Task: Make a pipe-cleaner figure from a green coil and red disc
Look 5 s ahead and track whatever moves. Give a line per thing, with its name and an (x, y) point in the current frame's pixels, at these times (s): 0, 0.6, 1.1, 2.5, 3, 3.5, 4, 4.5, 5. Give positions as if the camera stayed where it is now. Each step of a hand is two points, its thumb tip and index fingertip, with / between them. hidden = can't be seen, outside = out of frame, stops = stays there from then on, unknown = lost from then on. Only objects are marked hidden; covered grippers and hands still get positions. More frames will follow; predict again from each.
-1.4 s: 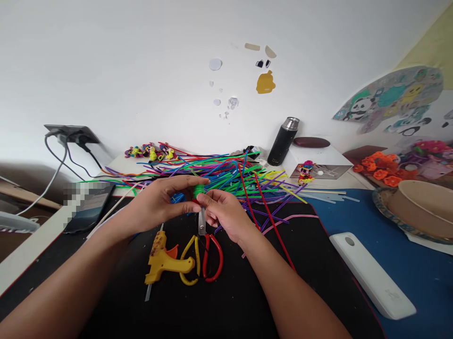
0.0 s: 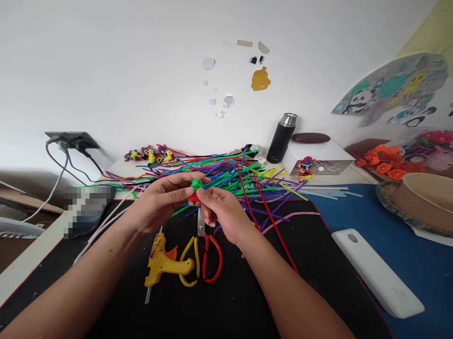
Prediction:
green coil and red disc pipe-cleaner figure: (196, 189) (193, 185) (197, 187) (164, 166) (160, 162) (148, 158) (164, 164) (185, 175) (197, 182)
yellow hot glue gun: (162, 263) (162, 263) (162, 263) (156, 262) (158, 262) (164, 233) (209, 177) (221, 177) (219, 180)
left hand: (195, 190)/(203, 177) (192, 185)/(198, 172) (195, 186)/(202, 174) (162, 163)/(164, 149) (156, 160)/(157, 141) (146, 156)/(146, 139) (163, 163)/(163, 149) (189, 178)/(189, 165) (201, 186)/(200, 171)
right hand: (195, 187)/(202, 205) (204, 181)/(202, 199) (201, 182)/(202, 202) (144, 286)/(167, 257) (159, 280)/(173, 258) (158, 238)/(168, 234) (216, 177)/(206, 184) (209, 179)/(211, 190) (200, 184)/(206, 190)

